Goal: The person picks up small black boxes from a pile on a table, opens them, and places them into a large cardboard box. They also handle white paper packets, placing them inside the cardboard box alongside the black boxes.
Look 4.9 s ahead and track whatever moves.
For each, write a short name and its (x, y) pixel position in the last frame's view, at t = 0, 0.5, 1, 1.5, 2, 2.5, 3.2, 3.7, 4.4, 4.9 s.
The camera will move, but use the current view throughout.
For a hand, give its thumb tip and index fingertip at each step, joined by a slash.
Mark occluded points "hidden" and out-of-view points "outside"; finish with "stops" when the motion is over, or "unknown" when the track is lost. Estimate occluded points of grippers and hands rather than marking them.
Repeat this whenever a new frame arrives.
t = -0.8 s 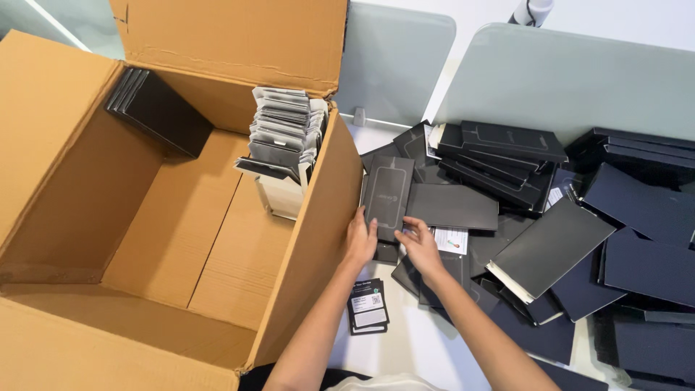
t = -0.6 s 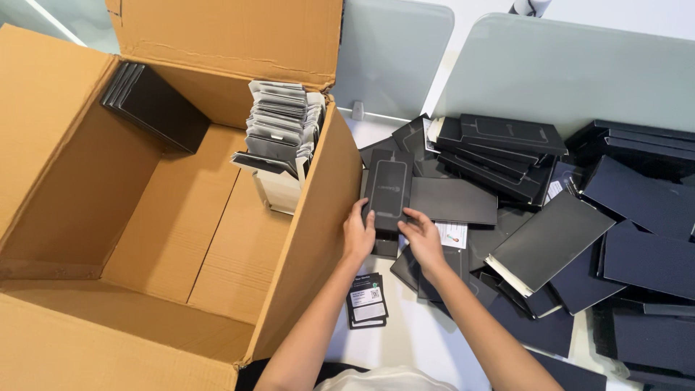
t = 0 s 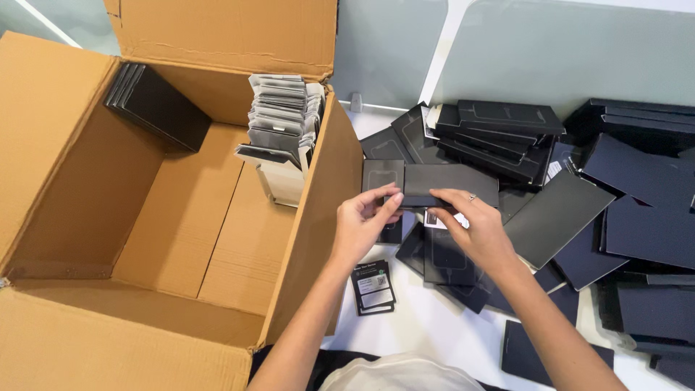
slim black box: (418, 203) (402, 232) (403, 231) (403, 231) (403, 232) (405, 234) (401, 230) stops
left hand: (396, 199)/(398, 191) (392, 238)/(389, 220) (392, 236)/(393, 219) (390, 237)/(393, 220) (386, 239)/(391, 221) (387, 236)/(390, 223) (381, 221)/(381, 217) (373, 228)/(382, 219) stops
right hand: (433, 213)/(435, 191) (419, 238)/(418, 221) (422, 237)/(419, 221) (421, 234)/(418, 220) (417, 240)/(419, 224) (417, 240)/(421, 225) (409, 236)/(426, 209) (440, 222)/(437, 217) (442, 232)/(420, 231) (448, 241)/(414, 231)

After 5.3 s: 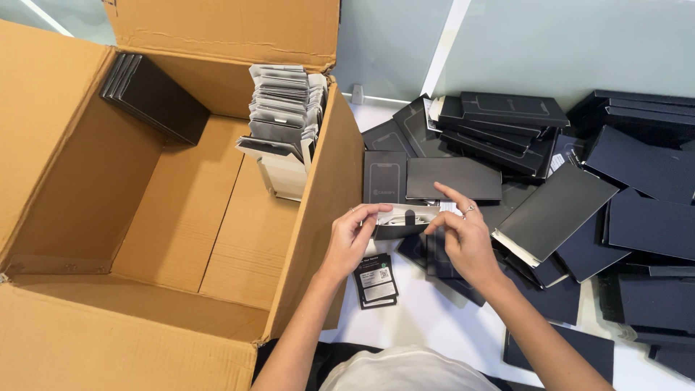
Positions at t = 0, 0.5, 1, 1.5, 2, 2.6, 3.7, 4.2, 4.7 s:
slim black box: (402, 225) (399, 226) (398, 225) (403, 224) (403, 224) (403, 225) (105, 101) (164, 88) (168, 91)
left hand: (374, 218)/(387, 210) (374, 217)/(387, 209) (370, 220)/(388, 214) (377, 223)/(383, 215) (385, 221)/(384, 211) (387, 230)/(387, 214) (84, 132)/(48, 120) (144, 97)/(125, 89) (144, 96)/(117, 97)
right hand: (451, 230)/(428, 228) (439, 233)/(412, 223) (436, 234)/(412, 222) (441, 213)/(440, 197) (433, 222)/(428, 209) (432, 223)/(429, 211) (340, 159)/(336, 127) (288, 144)/(279, 116) (296, 148)/(287, 127)

